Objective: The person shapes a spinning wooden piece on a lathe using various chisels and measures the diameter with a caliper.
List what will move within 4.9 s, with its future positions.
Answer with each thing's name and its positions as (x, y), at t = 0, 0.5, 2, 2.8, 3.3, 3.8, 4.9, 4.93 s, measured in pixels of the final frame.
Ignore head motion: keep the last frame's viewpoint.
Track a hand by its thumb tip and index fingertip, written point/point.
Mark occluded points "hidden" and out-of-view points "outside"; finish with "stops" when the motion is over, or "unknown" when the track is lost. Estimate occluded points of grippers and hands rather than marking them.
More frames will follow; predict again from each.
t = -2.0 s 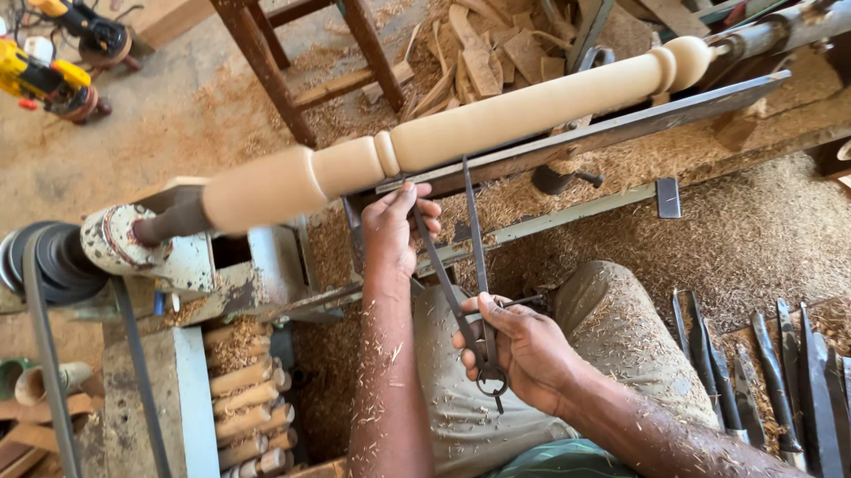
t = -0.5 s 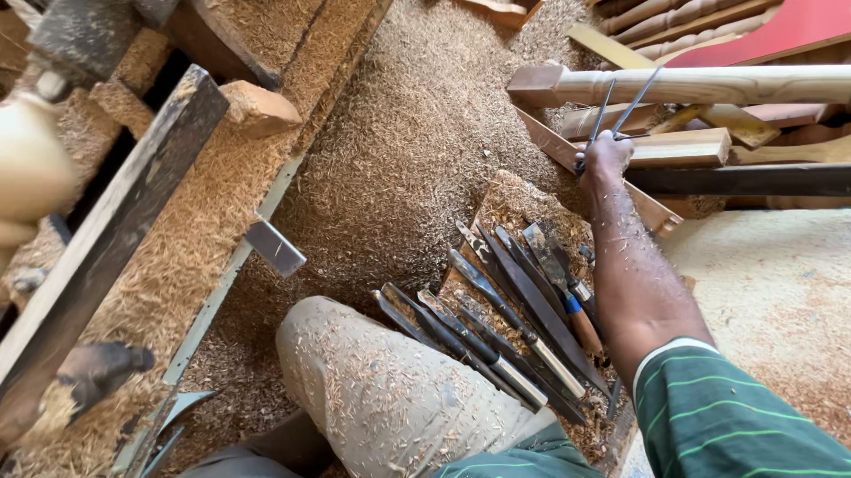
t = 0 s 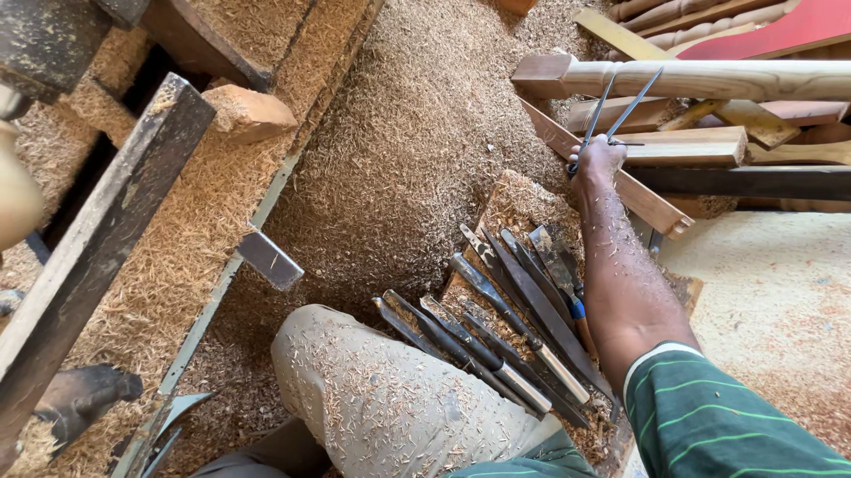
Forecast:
metal spring caliper: (596, 131) (640, 202) hidden (639, 367) stops
long flat dark steel chisel: (548, 311) (548, 311) (514, 341) (359, 349) (360, 354) (360, 355) (359, 341) (359, 340)
right hand: (603, 129)/(596, 134) (649, 205)/(650, 202) (504, 398)/(511, 347) outside/(334, 444) outside/(338, 446) outside/(336, 451) outside/(343, 439) outside/(342, 441)

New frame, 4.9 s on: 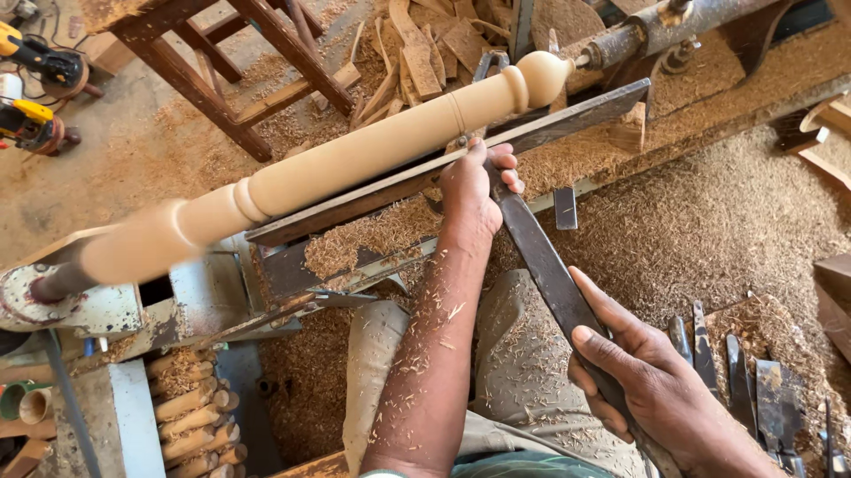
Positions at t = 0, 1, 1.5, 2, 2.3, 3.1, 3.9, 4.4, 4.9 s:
long flat dark steel chisel: (565, 303) (406, 370) (398, 367) (400, 361) (397, 364) (397, 369) (440, 360) (489, 336) (484, 336)
left hand: (476, 139)/(503, 149) (335, 198)/(361, 201) (336, 197)/(360, 203) (340, 194)/(359, 202) (338, 196)/(357, 202) (334, 197)/(356, 203) (384, 193)/(393, 196) (412, 167)/(435, 175) (409, 167)/(431, 176)
right hand: (580, 339)/(573, 283) (368, 416)/(387, 351) (366, 418)/(384, 349) (372, 415)/(388, 348) (360, 420)/(381, 356) (353, 420)/(376, 355) (427, 411)/(436, 341) (483, 384)/(485, 318) (475, 377)/(480, 312)

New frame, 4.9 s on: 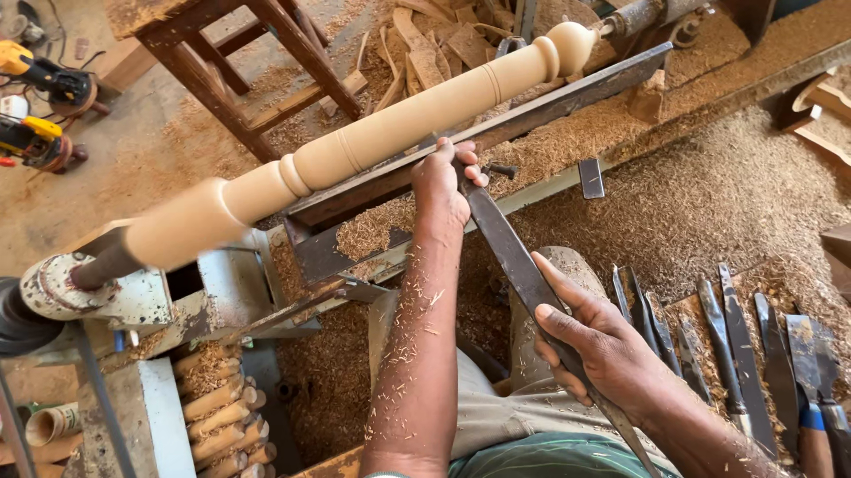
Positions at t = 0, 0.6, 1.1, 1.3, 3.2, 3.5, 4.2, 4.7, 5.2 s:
long flat dark steel chisel: (532, 285) (526, 291) (524, 289) (525, 287) (785, 337) (788, 385) (730, 362) hidden hidden
left hand: (444, 137)/(465, 144) (443, 142)/(461, 146) (439, 140)/(453, 144) (439, 138)/(455, 143) (433, 106)/(412, 116) unknown
right hand: (538, 309)/(531, 257) (534, 321)/(525, 266) (525, 315)/(522, 262) (526, 312)/(523, 263) (805, 392)/(790, 433) (820, 436)/(802, 471) (722, 398)/(746, 410) (538, 180)/(549, 131) unknown

